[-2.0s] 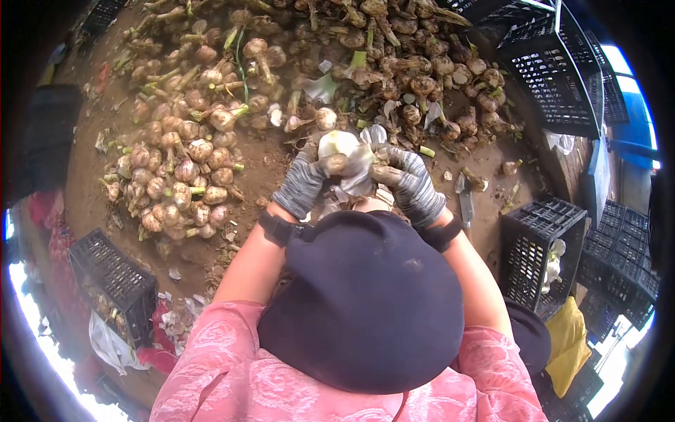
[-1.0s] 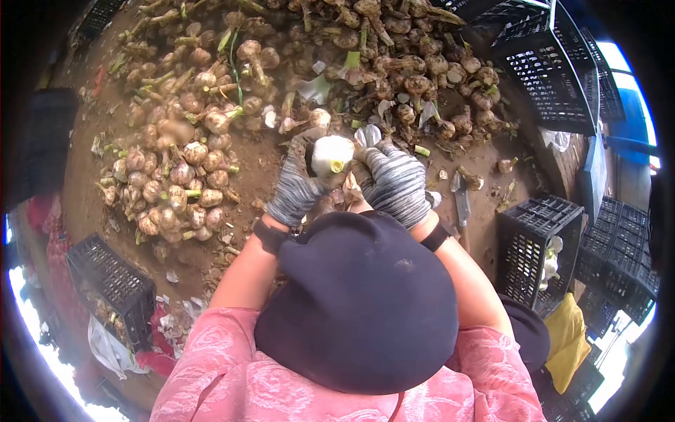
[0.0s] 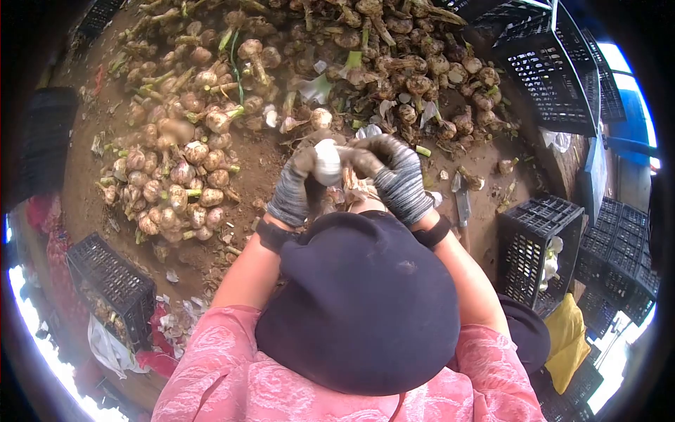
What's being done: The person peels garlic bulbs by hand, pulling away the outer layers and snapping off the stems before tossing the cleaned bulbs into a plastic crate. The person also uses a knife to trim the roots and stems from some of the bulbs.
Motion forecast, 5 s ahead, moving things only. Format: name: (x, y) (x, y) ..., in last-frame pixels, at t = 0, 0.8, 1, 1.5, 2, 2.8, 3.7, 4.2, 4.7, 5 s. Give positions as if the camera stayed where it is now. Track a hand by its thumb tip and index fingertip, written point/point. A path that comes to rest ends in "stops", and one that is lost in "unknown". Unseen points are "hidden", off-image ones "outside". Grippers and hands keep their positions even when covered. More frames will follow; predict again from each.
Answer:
white garlic bulb with short stem: (327, 161) (390, 170) (541, 178) hidden hidden hidden hidden hidden hidden hidden
garlic bulb with long green stem: hidden hidden hidden (258, 150) (355, 148) (361, 155) (350, 169) (344, 161) (341, 154) (339, 157)
left hand: (315, 159)/(330, 139) (327, 184)/(314, 137) (227, 180)/(205, 162) (263, 152)/(255, 139) (365, 172)/(349, 129) (368, 176)/(353, 132) (341, 149)/(359, 159) (343, 171)/(356, 154) (337, 155)/(343, 149) (326, 140)/(339, 143)
right hand: (358, 155)/(356, 149) (393, 178)/(382, 147) (539, 180)/(542, 158) (529, 176)/(529, 168) (377, 141)/(369, 144) (367, 159)/(371, 145) (377, 164)/(373, 155) (393, 147)/(388, 144) (411, 196)/(411, 169) (462, 213)/(472, 218)

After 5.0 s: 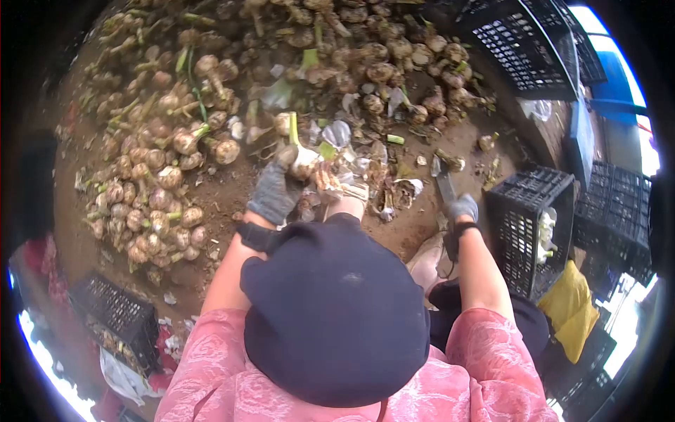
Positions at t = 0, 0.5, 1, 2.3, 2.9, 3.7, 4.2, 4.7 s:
garlic bulb with long green stem: (303, 161) (304, 164) hidden hidden (254, 187) (302, 169) stops
cleaver knife with wooden handle: (447, 192) (430, 169) (296, 184) (286, 220) (424, 156) (419, 170) stops
left hand: (286, 147)/(302, 147) (283, 152)/(298, 153) (308, 187)/(310, 177) (284, 215)/(284, 191) (282, 206)/(250, 162) (321, 189)/(299, 143) (322, 196)/(305, 146) (316, 196)/(296, 143)
right hand: (445, 197)/(456, 200) (431, 198)/(440, 190) (344, 201)/(337, 184) (338, 206)/(339, 199) (415, 187)/(429, 179) (332, 133)/(331, 135) (315, 159)/(317, 153) (320, 163)/(317, 159)

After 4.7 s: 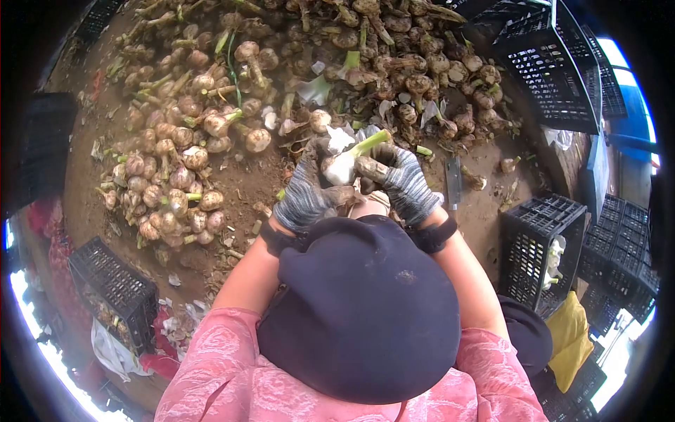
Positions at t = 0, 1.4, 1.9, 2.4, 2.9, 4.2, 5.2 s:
left hand: (356, 194)/(339, 140) (323, 163)/(332, 145) (343, 179)/(338, 142) (355, 184)/(340, 141) (340, 189)/(337, 145) (349, 190)/(339, 142) (352, 187)/(351, 152)
right hand: (361, 163)/(357, 159) (380, 149)/(376, 145) (350, 179)/(348, 154) (362, 172)/(356, 162) (393, 148)/(392, 133) (369, 169)/(371, 145) (369, 172)/(369, 153)

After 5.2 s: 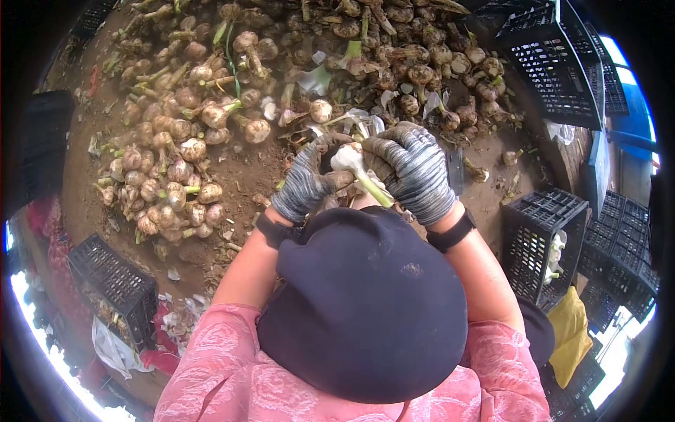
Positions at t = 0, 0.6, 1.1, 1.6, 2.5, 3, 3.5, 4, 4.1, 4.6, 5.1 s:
garlic bulb with long green stem: (348, 159) (351, 157) (364, 160) (348, 129) (566, 217) hidden hidden hidden hidden hidden hidden
pinkish garlic bulb with green stem: (215, 116) (215, 116) (215, 116) (215, 116) (215, 116) (210, 118) (226, 122) (301, 138) (300, 134) (343, 99) (334, 105)
left hand: (355, 177)/(353, 142) (356, 173)/(358, 139) (364, 178)/(366, 130) (340, 142)/(349, 118) (230, 179)/(234, 177) (213, 132)/(194, 115) (230, 122)/(214, 108) (304, 156)/(286, 113) (296, 140)/(286, 106) (341, 79)/(359, 76) (330, 74)/(345, 88)
right hand: (373, 162)/(373, 142) (381, 159)/(381, 144) (388, 138)/(394, 127) (400, 164)/(399, 150) (583, 213)/(577, 184) (579, 193)/(581, 179) (400, 172)/(420, 159) (303, 124)/(307, 121) (309, 118)/(306, 113) (393, 101)/(381, 91) (398, 113)/(382, 103)

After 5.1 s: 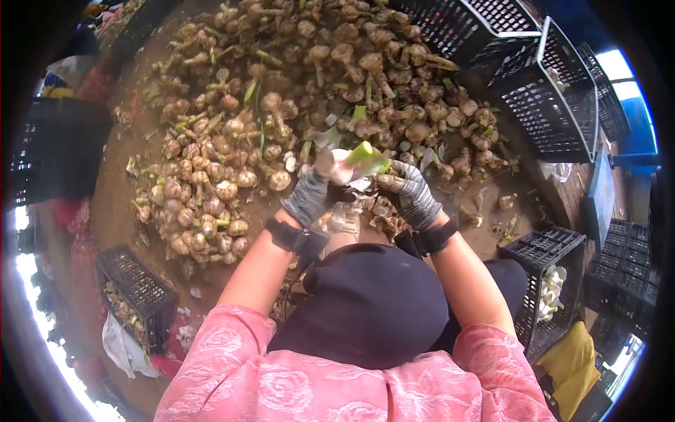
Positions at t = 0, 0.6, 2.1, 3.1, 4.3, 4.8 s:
pinkish garlic bulb with green stem: (337, 167) (334, 190) (322, 195) (322, 203) (345, 209) (347, 196)
left hand: (334, 143)/(347, 152) (333, 202)/(335, 177) (304, 171)/(322, 177) (304, 178)/(326, 176) (335, 196)/(349, 183) (346, 199)/(351, 174)
right hand: (378, 179)/(369, 169) (384, 183)/(382, 172) (339, 200)/(337, 191) (334, 216)/(333, 208) (352, 192)/(353, 179) (366, 179)/(362, 180)

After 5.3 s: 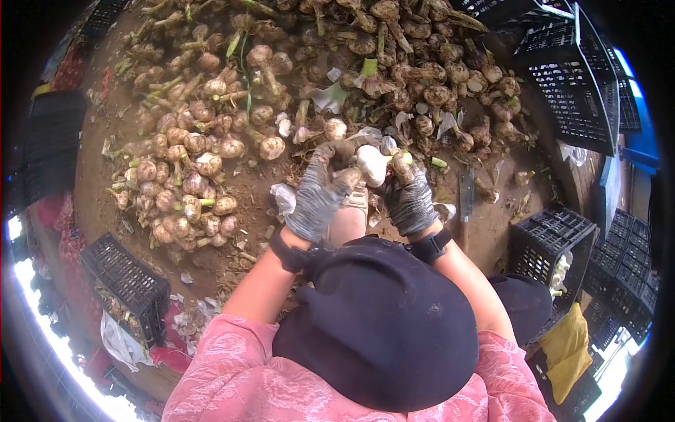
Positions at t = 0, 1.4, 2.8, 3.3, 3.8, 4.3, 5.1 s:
garlic bulb with thick green stem: (272, 148) (323, 163) (344, 170) (343, 182) (348, 173) (306, 175) hidden
left hand: (360, 173)/(358, 147) (335, 166)/(319, 132) (329, 163)/(348, 153) (337, 193)/(348, 158) (342, 177)/(351, 165) (285, 158)/(310, 152) (233, 148)/(235, 138)
right hand: (398, 154)/(382, 147) (553, 197)/(546, 183) (382, 171)/(372, 152) (402, 157)/(385, 150) (390, 161)/(374, 150) (422, 149)/(406, 144) (592, 232)/(597, 226)

